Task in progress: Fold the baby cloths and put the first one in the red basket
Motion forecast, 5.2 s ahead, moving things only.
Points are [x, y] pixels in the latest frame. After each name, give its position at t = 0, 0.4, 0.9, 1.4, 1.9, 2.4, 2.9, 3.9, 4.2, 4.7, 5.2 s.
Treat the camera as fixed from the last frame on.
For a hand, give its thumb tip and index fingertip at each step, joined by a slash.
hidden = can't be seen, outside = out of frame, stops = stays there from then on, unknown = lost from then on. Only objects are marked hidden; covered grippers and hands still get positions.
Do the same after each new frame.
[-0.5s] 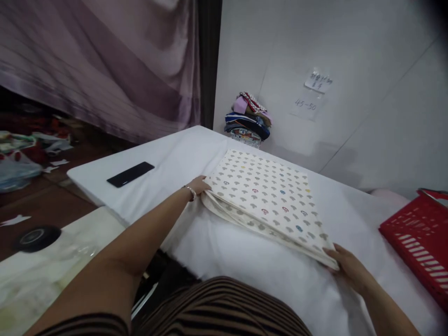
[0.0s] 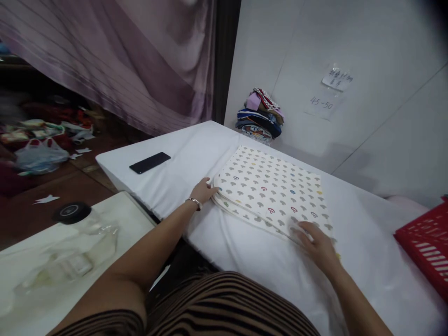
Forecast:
left hand: [218, 188]/[209, 179] [213, 198]/[208, 185] [213, 195]/[209, 187] [219, 189]/[217, 197] [214, 190]/[215, 196] [214, 188]/[214, 195] [209, 197]/[208, 200] [214, 199]/[211, 190] stops
right hand: [299, 233]/[297, 227] [226, 199]/[223, 193] [221, 193]/[218, 186] [222, 189]/[219, 191] [219, 192]/[217, 194] [220, 192]/[218, 194] [217, 199]/[214, 201] [221, 197]/[217, 193] [218, 199]/[214, 195] [216, 200]/[212, 196] [216, 203]/[210, 196]

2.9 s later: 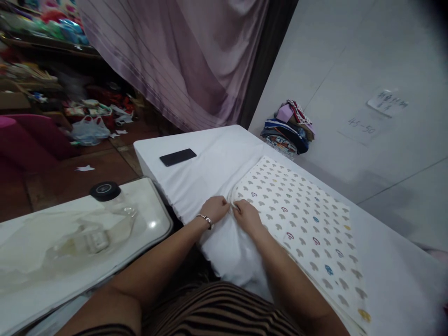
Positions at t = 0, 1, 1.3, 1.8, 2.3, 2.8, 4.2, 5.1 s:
left hand: [228, 204]/[226, 206] [232, 206]/[231, 197] [230, 205]/[229, 193] [231, 205]/[230, 194] [230, 205]/[230, 193] [231, 199]/[230, 192] [230, 198]/[227, 190] [244, 220]/[246, 221]
right hand: [236, 208]/[233, 209] [240, 206]/[236, 202] [238, 209]/[234, 203] [236, 210]/[232, 204] [235, 212]/[230, 203] [240, 220]/[232, 210] [277, 247]/[272, 248] [266, 238]/[263, 236]

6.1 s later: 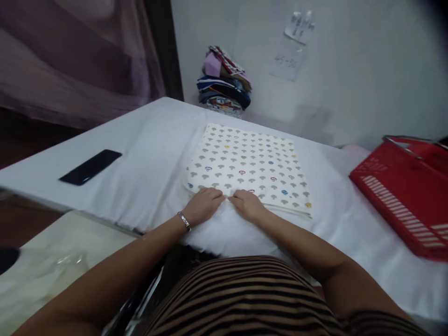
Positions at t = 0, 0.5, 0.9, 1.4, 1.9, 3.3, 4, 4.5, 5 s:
left hand: [219, 202]/[226, 200] [224, 201]/[230, 200] [228, 202]/[229, 201] [231, 202]/[231, 200] [244, 203]/[246, 202] [239, 202]/[247, 202] [254, 208]/[256, 207] [281, 208]/[279, 210] [278, 207]/[279, 208]
right hand: [232, 203]/[229, 202] [271, 203]/[264, 198] [277, 206]/[271, 204] [276, 208]/[271, 205] [321, 209]/[317, 208] [310, 207]/[316, 211] [320, 211]/[318, 211] [310, 215]/[303, 210] [309, 212]/[303, 212]

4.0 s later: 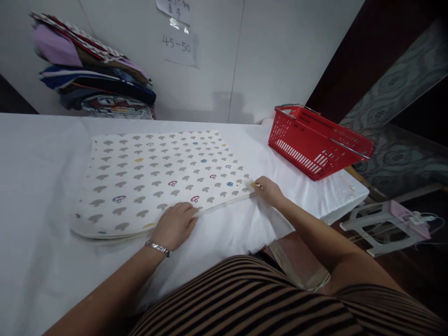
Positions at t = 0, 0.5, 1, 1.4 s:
left hand: [195, 218]/[198, 215] [223, 201]/[223, 203] stops
right hand: [255, 186]/[254, 186] [249, 194]/[243, 192] stops

